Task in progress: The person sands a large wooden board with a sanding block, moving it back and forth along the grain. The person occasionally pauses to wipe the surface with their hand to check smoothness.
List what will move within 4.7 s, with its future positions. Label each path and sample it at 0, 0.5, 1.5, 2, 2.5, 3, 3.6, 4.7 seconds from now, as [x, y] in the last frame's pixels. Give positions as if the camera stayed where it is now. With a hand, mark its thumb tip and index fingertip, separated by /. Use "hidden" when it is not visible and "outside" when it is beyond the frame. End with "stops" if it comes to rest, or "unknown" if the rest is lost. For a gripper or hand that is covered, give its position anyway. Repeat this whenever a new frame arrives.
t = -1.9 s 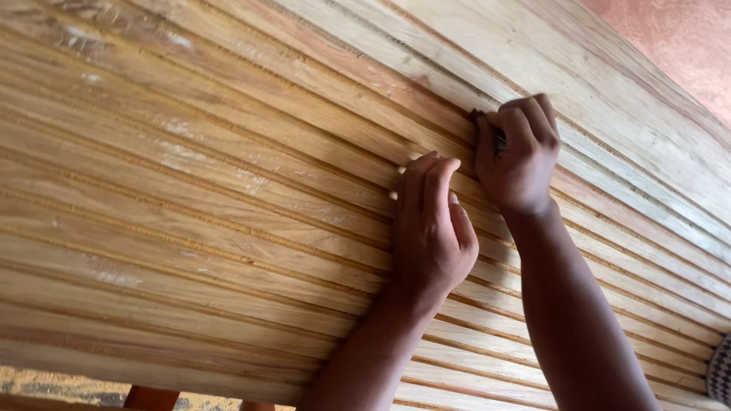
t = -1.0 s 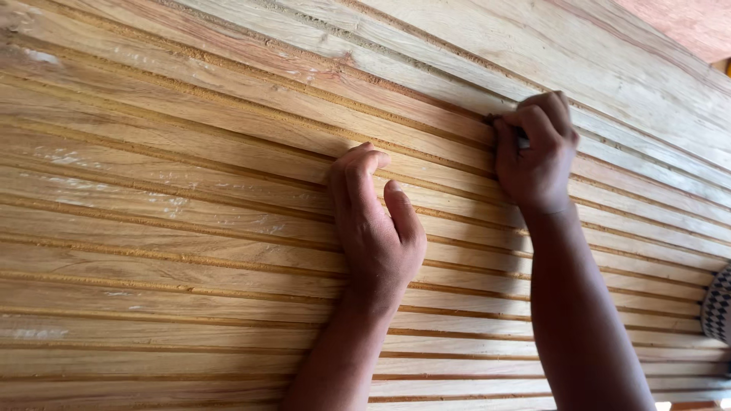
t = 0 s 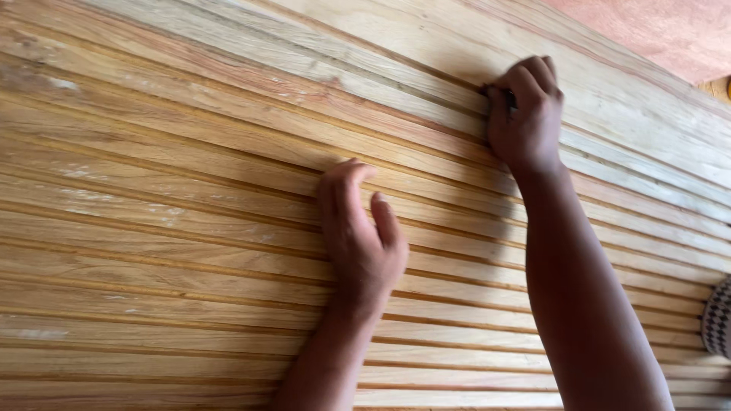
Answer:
thin dark folded sandpaper strip: [500, 95] [462, 110] [424, 98] [377, 82] [337, 41] [309, 51] [363, 78] [301, 41]
left hand: [373, 192]/[367, 165] [374, 195]/[367, 168] [369, 195]/[359, 163] [372, 194]/[359, 159] [365, 183]/[356, 146] [356, 197]/[346, 165] [344, 196]/[335, 172] [349, 195]/[339, 172]
right hand: [492, 82]/[492, 90] [455, 102]/[459, 107] [419, 84]/[424, 90] [396, 76]/[405, 83] [364, 52]/[376, 57] [340, 48]/[345, 53] [366, 62]/[373, 70] [324, 42]/[337, 56]

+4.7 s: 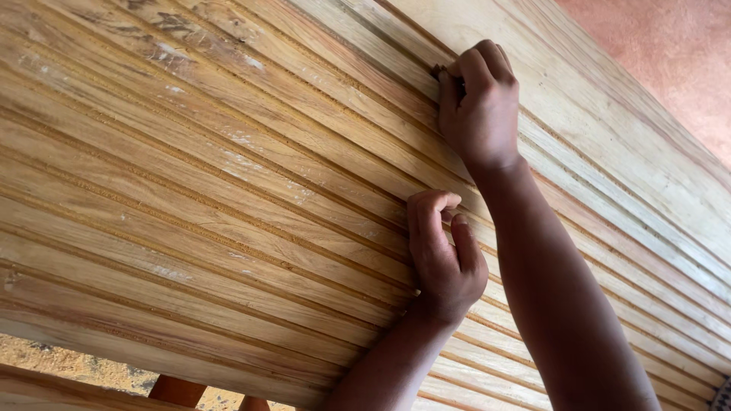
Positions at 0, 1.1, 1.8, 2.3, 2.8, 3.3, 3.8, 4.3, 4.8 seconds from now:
thin dark folded sandpaper strip: [449, 79] [471, 92] [479, 103] [552, 158] [553, 160] [569, 165] [614, 178] [560, 179] [561, 178]
left hand: [455, 219]/[455, 197] [458, 213]/[458, 192] [455, 215]/[456, 192] [453, 216]/[453, 199] [454, 215]/[451, 199] [449, 210]/[445, 200] [568, 203]/[598, 172] [555, 178]/[552, 178] [561, 163]/[550, 176]
right hand: [454, 81]/[464, 96] [470, 84]/[477, 97] [468, 86]/[475, 97] [536, 150]/[544, 155] [541, 155]/[552, 162] [551, 169]/[564, 164] [615, 276]/[661, 273] [618, 275]/[662, 273] [623, 272]/[667, 271]

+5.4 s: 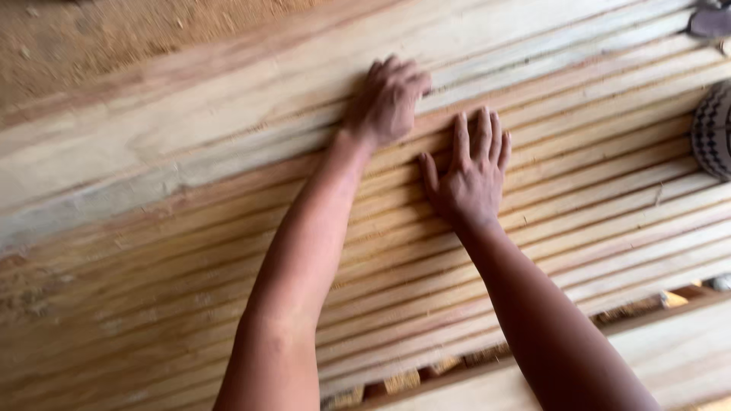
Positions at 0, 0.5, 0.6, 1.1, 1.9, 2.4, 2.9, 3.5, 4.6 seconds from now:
thin dark folded sandpaper strip: [419, 94] [437, 89] [396, 111] [390, 117] [445, 89] [369, 119] [316, 133] [336, 123] [371, 114]
left hand: [404, 91]/[409, 96] [415, 90]/[429, 89] [391, 103]/[402, 104] [387, 106]/[394, 109] [429, 97]/[440, 93] [349, 115]/[361, 115] [307, 125]/[317, 130] [330, 121]/[342, 123] [370, 113]/[387, 108]

